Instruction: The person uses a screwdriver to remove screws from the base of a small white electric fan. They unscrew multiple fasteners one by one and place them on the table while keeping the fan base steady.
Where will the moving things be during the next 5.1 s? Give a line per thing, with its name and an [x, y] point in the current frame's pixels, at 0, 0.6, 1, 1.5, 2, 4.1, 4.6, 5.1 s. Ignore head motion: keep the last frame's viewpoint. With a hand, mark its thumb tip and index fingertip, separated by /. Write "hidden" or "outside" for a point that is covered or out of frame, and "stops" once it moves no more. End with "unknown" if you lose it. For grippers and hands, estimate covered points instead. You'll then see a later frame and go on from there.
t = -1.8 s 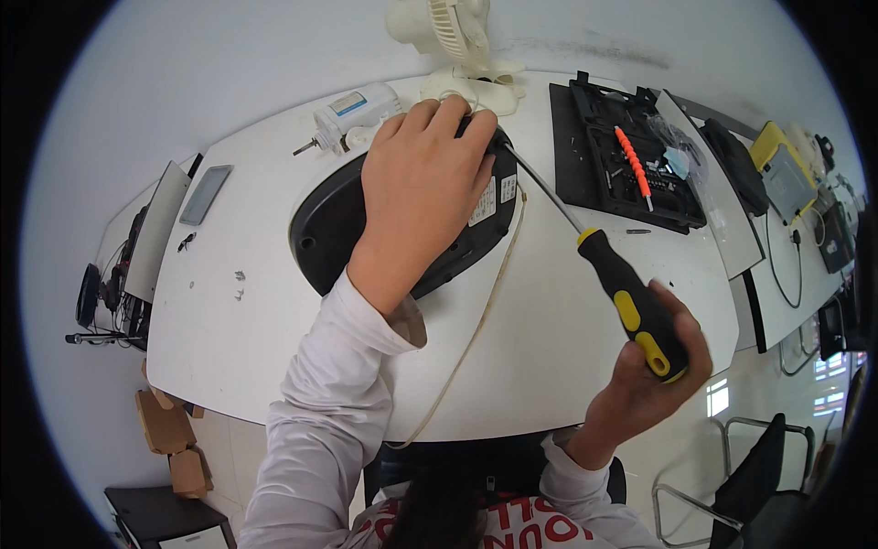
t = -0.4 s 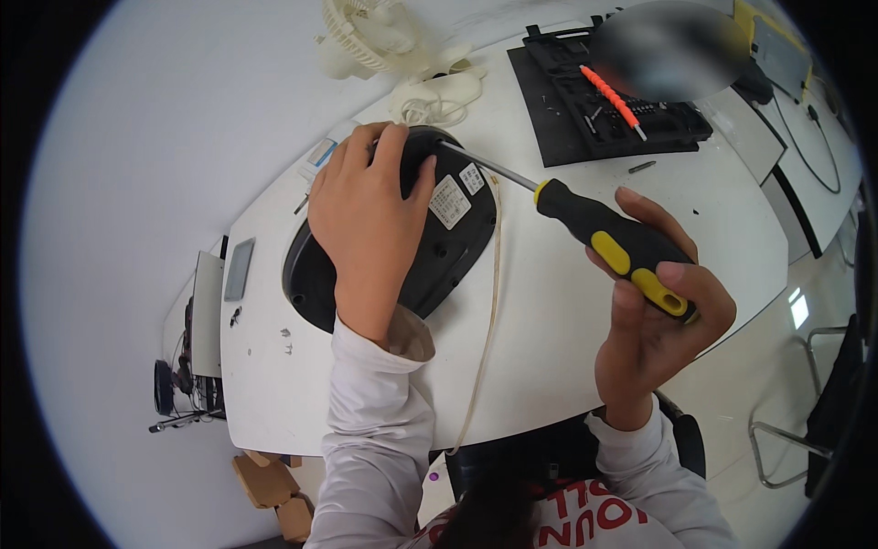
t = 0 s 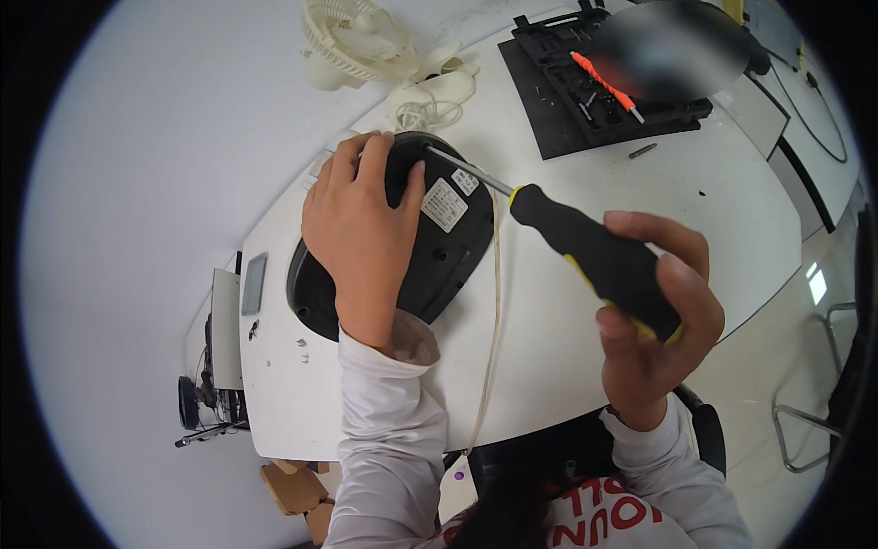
black and yellow screwdriver: [551, 222] [572, 230] [573, 222] [576, 210] [569, 228] [582, 219] [590, 213] [579, 234]
right hand: [570, 319]/[633, 255] [574, 331]/[642, 264] [561, 336]/[624, 252] [563, 319]/[650, 252] [563, 331]/[652, 253] [584, 327]/[640, 273] [588, 320]/[654, 258] [583, 333]/[654, 246]

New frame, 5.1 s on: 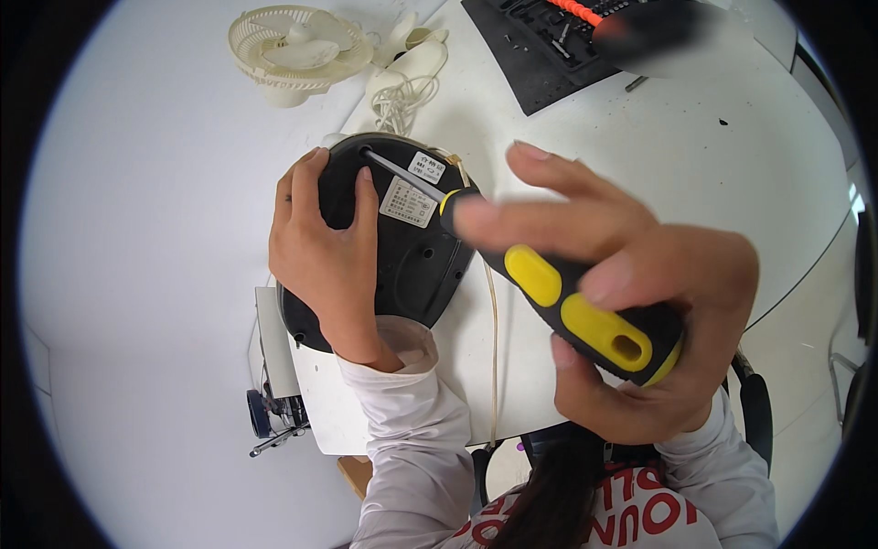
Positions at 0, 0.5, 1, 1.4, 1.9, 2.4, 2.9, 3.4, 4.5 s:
black and yellow screwdriver: [497, 240] [490, 232] [492, 225] [509, 207] [506, 232] [493, 231] [510, 211] [512, 199] [526, 212]
right hand: [543, 355]/[595, 256] [506, 377]/[570, 319] [532, 339]/[582, 323] [570, 318]/[698, 218] [551, 360]/[641, 262] [543, 357]/[644, 223] [554, 330]/[632, 223] [559, 319]/[669, 168] [575, 303]/[661, 224]

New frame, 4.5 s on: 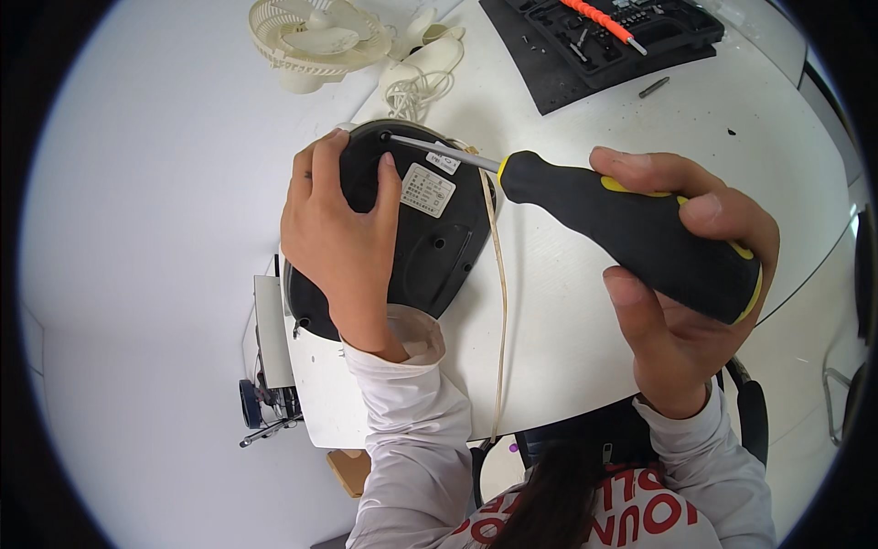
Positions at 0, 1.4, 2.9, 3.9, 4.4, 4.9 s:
black and yellow screwdriver: [560, 192] [692, 111] [600, 178] [544, 260] [512, 297] [522, 288]
small silver screw: [388, 136] hidden hidden [336, 361] stops
right hand: [597, 287]/[687, 205] [761, 173]/[746, 117] [672, 224]/[706, 146] [601, 343]/[662, 322] [545, 400]/[610, 379] [570, 418]/[646, 356]

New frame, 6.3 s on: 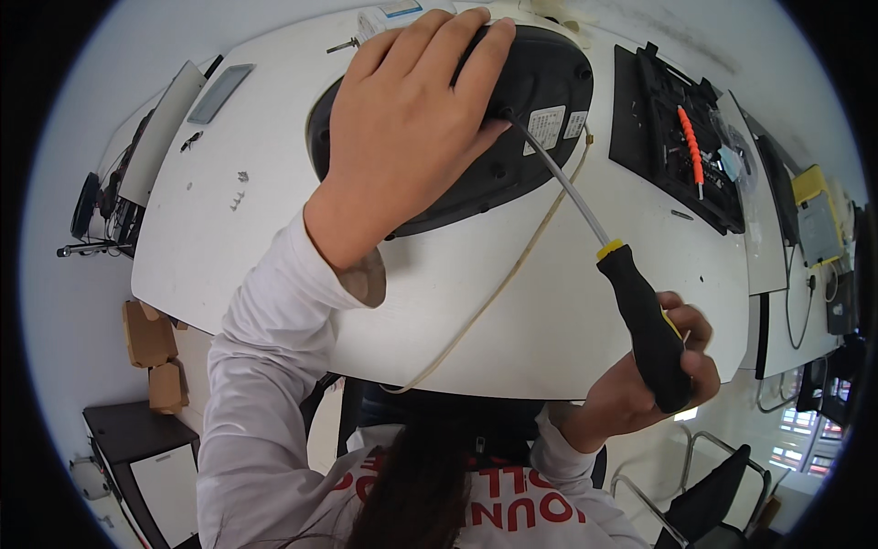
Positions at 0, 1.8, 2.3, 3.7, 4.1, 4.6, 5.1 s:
black and yellow screwdriver: [624, 274] [604, 301] [611, 327] [605, 331] [601, 327] [612, 331] [613, 331]
left hand: [490, 122]/[512, 23] [582, 309]/[630, 287] [584, 303]/[629, 285] [578, 302]/[625, 280] [582, 299]/[633, 278] [563, 302]/[625, 293] [580, 292]/[641, 276]
right hand: [624, 416]/[687, 346] [570, 380]/[648, 328] [570, 404]/[651, 337] [569, 397]/[634, 390] [568, 394]/[642, 364] [568, 402]/[675, 348] [590, 380]/[633, 398]

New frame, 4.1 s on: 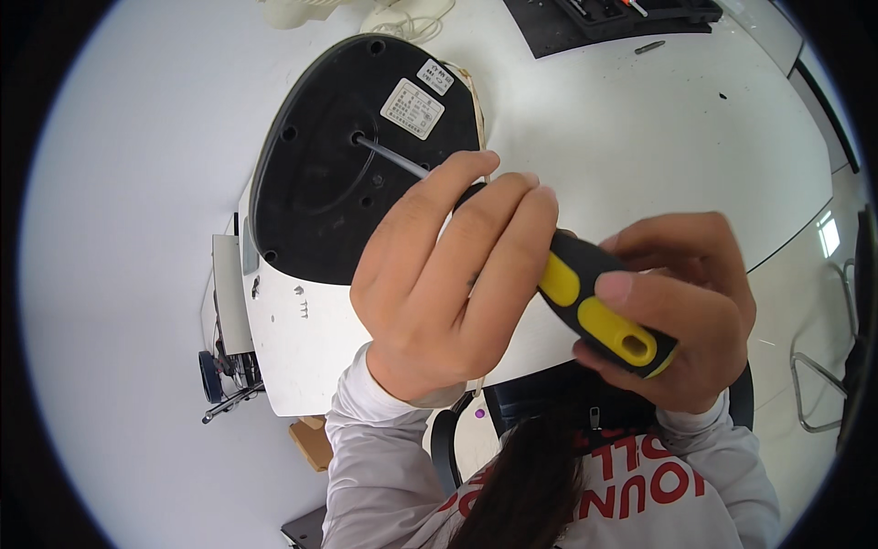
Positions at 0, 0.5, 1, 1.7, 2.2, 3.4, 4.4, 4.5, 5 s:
black and yellow screwdriver: [549, 264] [565, 260] [563, 260] [554, 271] [552, 279] [549, 281] [531, 295] [529, 293] [521, 283]
left hand: [540, 236]/[540, 185] [520, 253]/[544, 209] [524, 233]/[546, 176] [513, 243]/[534, 198] [528, 249]/[533, 201] [531, 242]/[529, 209] [527, 242]/[511, 219] [528, 243]/[510, 217] [515, 258]/[504, 213]
right hand: [569, 353]/[604, 290] [564, 365]/[642, 241] [588, 326]/[606, 345] [576, 370]/[595, 379] [569, 379]/[582, 394] [564, 370]/[569, 408] [546, 385]/[560, 413] [541, 388]/[572, 402] [539, 386]/[538, 434]

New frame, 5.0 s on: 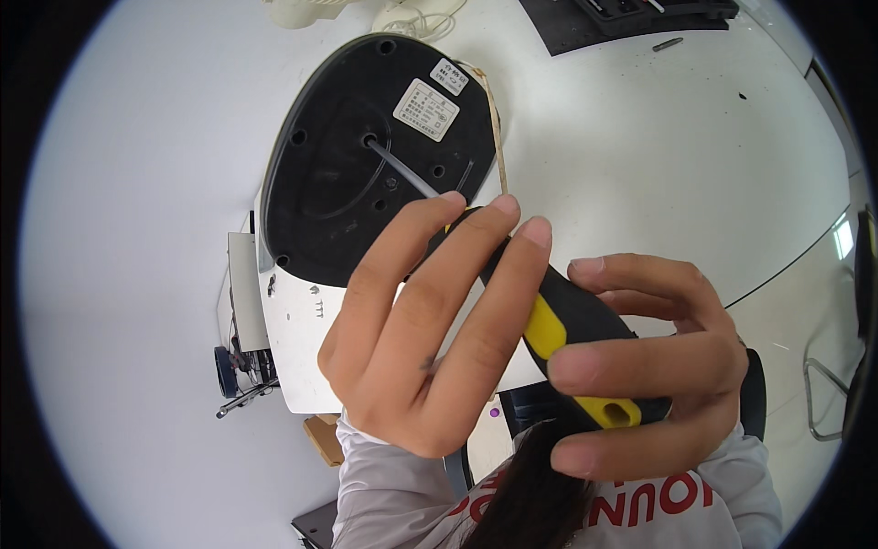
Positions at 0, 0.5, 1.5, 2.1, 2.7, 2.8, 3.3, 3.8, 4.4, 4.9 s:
black and yellow screwdriver: [535, 302] [532, 309] [539, 316] [535, 328] [536, 338] [535, 339] [533, 340] [526, 338] [520, 340] [519, 346]
left hand: [530, 273]/[519, 230] [525, 296]/[505, 246] [532, 310]/[507, 257] [516, 311]/[511, 257] [527, 304]/[517, 262] [522, 309]/[521, 262] [521, 312]/[518, 266] [514, 302]/[510, 257] [505, 297]/[499, 259] [512, 304]/[497, 265]
right hand: [551, 402]/[546, 457] [549, 449]/[587, 432] [545, 436]/[544, 474] [525, 409]/[534, 390] [540, 411]/[537, 405] [542, 408]/[534, 407] [540, 407]/[532, 404] [532, 411]/[543, 415] [520, 421]/[533, 429] [517, 423]/[533, 429]

